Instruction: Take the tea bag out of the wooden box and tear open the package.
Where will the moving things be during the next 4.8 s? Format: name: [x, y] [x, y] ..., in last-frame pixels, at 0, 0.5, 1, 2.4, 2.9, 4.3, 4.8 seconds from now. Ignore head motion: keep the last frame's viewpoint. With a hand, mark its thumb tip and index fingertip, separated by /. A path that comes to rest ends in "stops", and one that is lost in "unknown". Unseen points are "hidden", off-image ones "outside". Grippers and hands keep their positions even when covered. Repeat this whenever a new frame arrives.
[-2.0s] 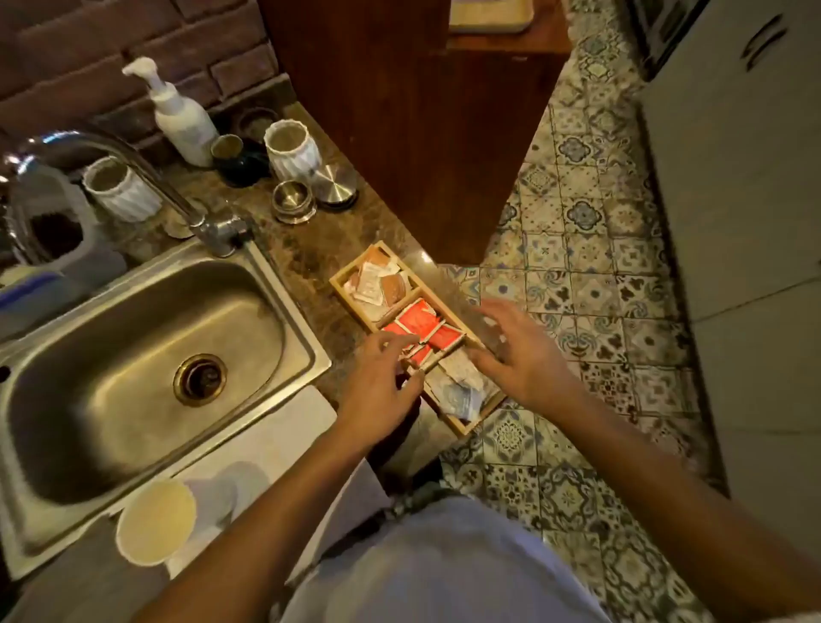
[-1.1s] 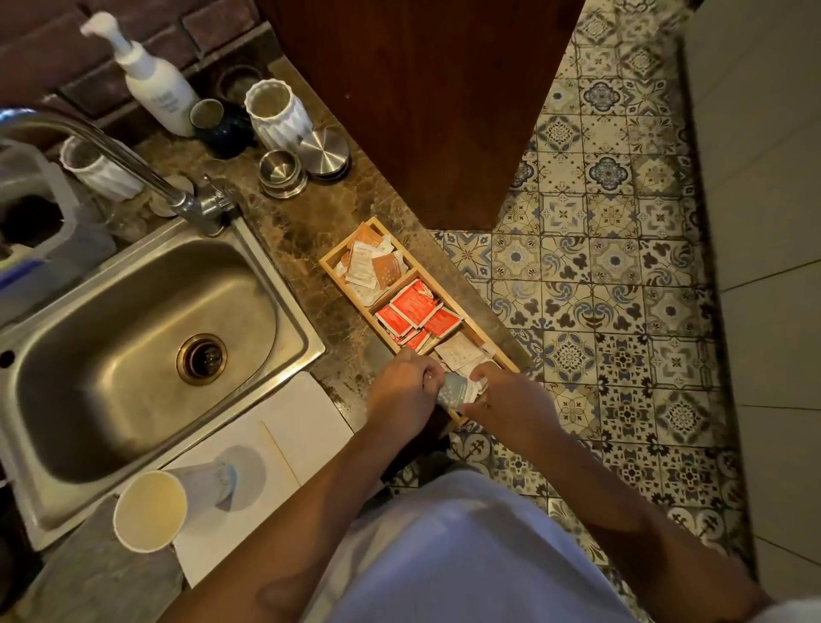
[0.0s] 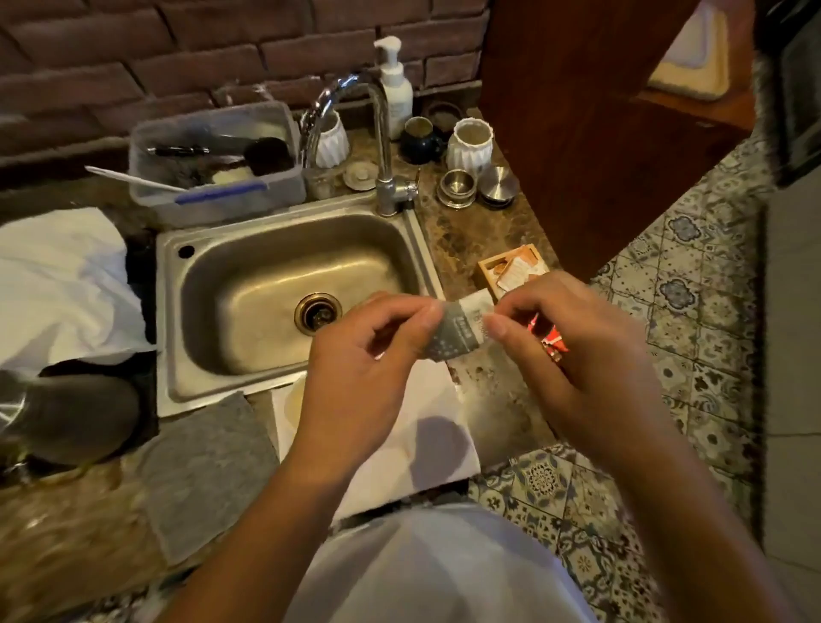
grey-green and white tea packet: [459, 326] [258, 382] [235, 409] [244, 432] [249, 475] [271, 475] [269, 467]
left hand: [436, 308]/[451, 298] [304, 348]/[312, 340] [275, 368]/[290, 358] [309, 376]/[318, 367] [330, 405]/[332, 412] [340, 407]/[342, 443] [342, 433]/[352, 441]
right hand: [496, 316]/[497, 320] [345, 359]/[345, 355] [335, 369]/[330, 367] [329, 396]/[322, 368] [335, 414]/[336, 404] [353, 422]/[349, 417] [349, 452]/[348, 453]

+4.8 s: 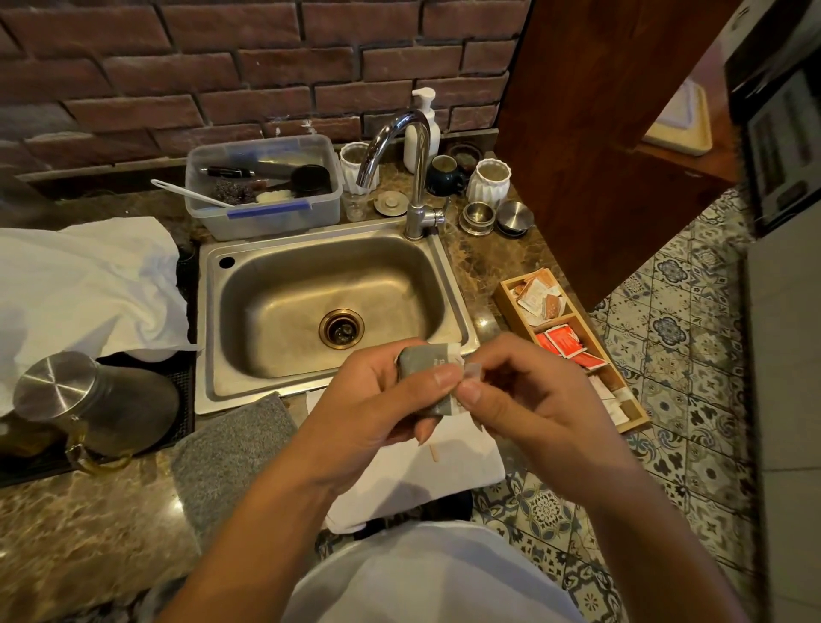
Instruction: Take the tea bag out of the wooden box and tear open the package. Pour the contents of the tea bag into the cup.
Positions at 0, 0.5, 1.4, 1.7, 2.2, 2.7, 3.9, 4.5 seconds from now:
grey-green and white tea packet: [430, 376] [425, 373] [430, 387] [436, 369] [424, 356] [428, 360] [413, 357] [425, 369]
small white wrapper strip: hidden hidden hidden hidden [478, 372] [486, 372] [509, 425] [514, 398]
left hand: [455, 375]/[454, 389] [450, 363]/[446, 390] [454, 402]/[449, 425] [452, 391]/[456, 427] [449, 366]/[448, 406] [453, 382]/[447, 424] [435, 369]/[435, 395] [447, 383]/[447, 407]
right hand: [464, 388]/[458, 393] [460, 380]/[444, 371] [465, 413]/[470, 431] [467, 396]/[461, 406] [460, 383]/[450, 377] [456, 391]/[447, 398] [501, 436]/[501, 455] [504, 405]/[516, 426]

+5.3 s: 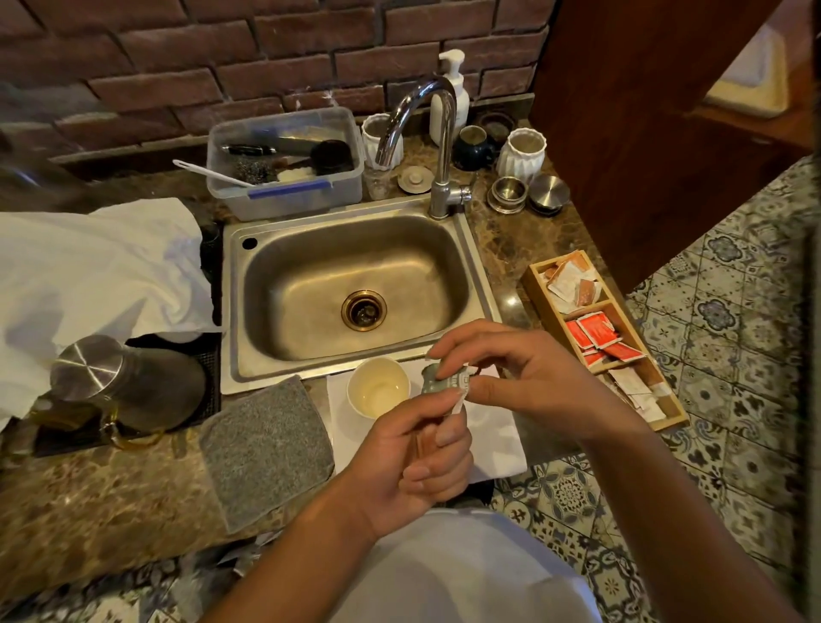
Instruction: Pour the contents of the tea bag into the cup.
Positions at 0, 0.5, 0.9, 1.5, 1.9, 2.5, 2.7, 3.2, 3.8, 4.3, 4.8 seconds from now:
grey-green and white tea packet: [445, 383] [433, 389] [359, 401] [350, 415] [394, 415] [384, 405] stops
left hand: [469, 395]/[448, 443] [423, 382]/[423, 388] [357, 412]/[358, 403] [342, 414]/[352, 425] [389, 415]/[397, 451] [377, 411]/[378, 440] stops
right hand: [462, 381]/[438, 369] [442, 382]/[426, 368] [374, 404]/[368, 393] [353, 404]/[374, 417] [399, 412]/[418, 424] [387, 406]/[395, 428] [386, 401]/[406, 429] stops

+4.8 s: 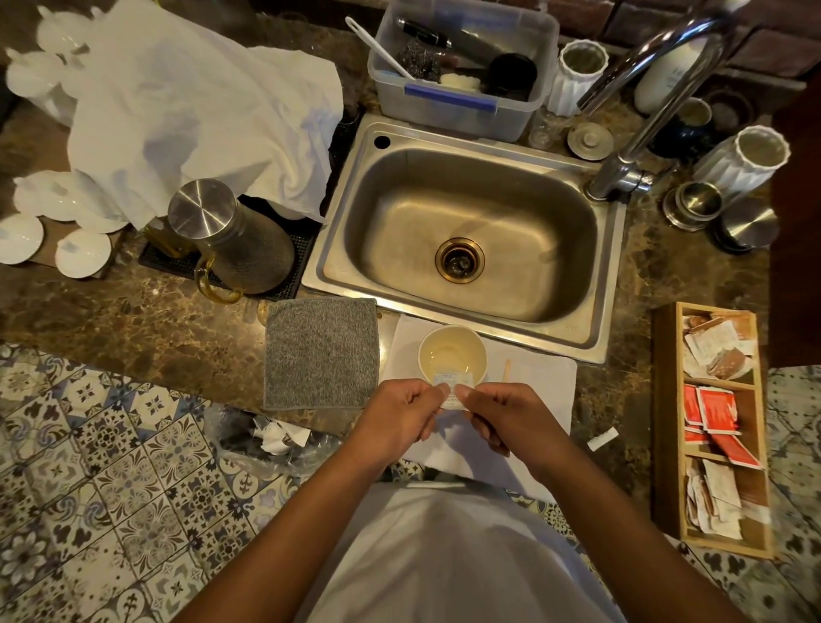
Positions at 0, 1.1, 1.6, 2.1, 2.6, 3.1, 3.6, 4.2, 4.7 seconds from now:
right hand: [458, 385]/[467, 425] [470, 376]/[472, 410] [465, 379]/[466, 413] [464, 381]/[476, 408] [469, 379]/[477, 414] [469, 379]/[476, 404] [467, 376]/[478, 410] [466, 381]/[474, 419] [463, 394]/[472, 416]

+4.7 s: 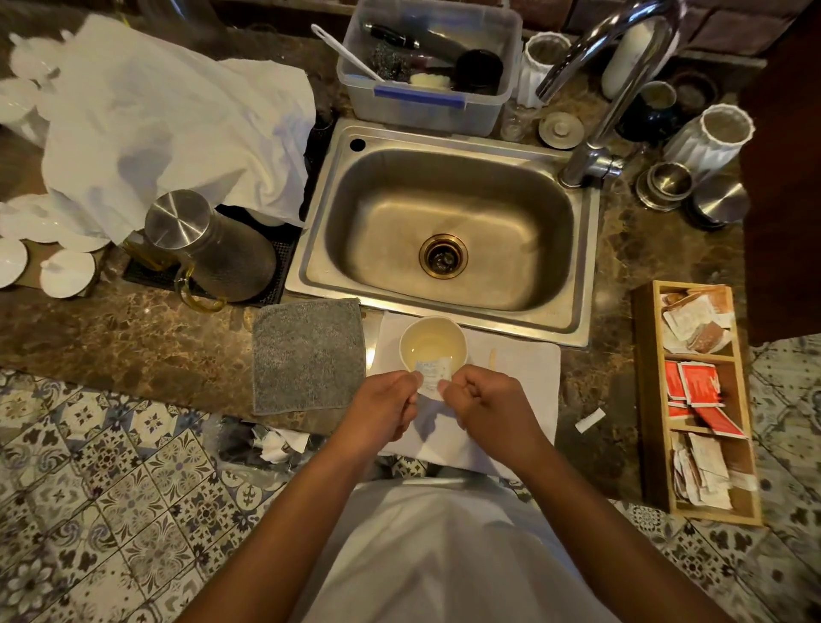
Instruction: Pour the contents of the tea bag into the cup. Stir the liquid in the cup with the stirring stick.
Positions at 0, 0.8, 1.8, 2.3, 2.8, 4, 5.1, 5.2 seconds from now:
grey-green and white tea packet: [434, 376] [598, 449] [596, 451] [588, 455] [579, 459] stops
thin wooden stirring stick: [491, 358] [491, 358] [491, 358] [491, 358] hidden [492, 349] [473, 364] [467, 359]
left hand: [420, 374]/[410, 402] [585, 442]/[574, 453] [588, 441]/[570, 450] [549, 411]/[544, 410] [412, 363]/[405, 334] [400, 345]/[402, 371] [416, 361]/[415, 386] [409, 364]/[409, 389]
right hand: [444, 383]/[455, 404] [608, 456]/[601, 479] [602, 450]/[603, 479] [565, 410]/[573, 408] [474, 407]/[497, 385] [517, 367]/[511, 377] [492, 351]/[487, 344] [488, 354]/[487, 348]

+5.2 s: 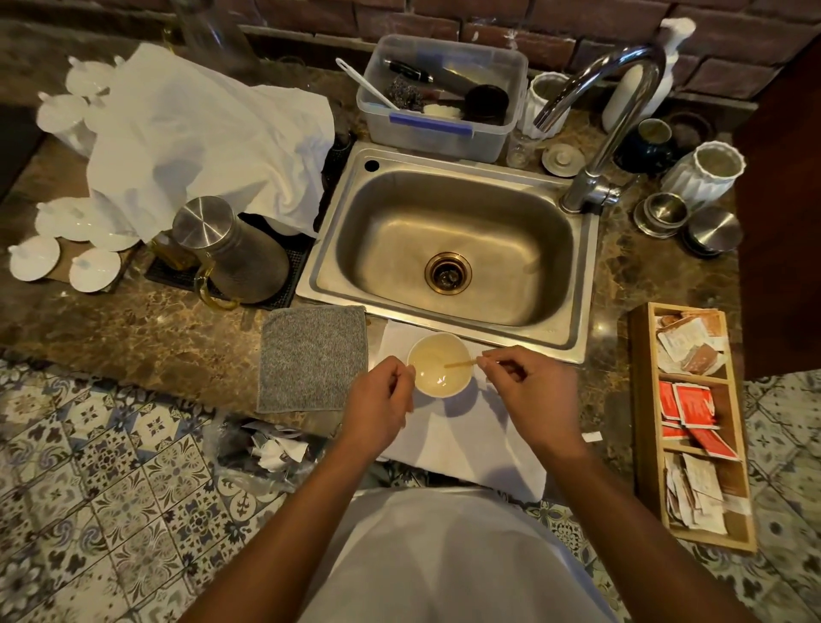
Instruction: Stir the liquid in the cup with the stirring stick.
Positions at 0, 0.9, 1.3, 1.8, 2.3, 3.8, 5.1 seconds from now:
thin wooden stirring stick: [464, 364] [434, 374] [425, 374] [436, 356] [418, 358] [417, 361] [409, 374]
right hand: [484, 359]/[483, 354] [444, 360]/[444, 355] [433, 359]/[437, 355] [442, 352]/[444, 350] [436, 344]/[441, 345] [438, 342]/[439, 344] [426, 357]/[428, 363]

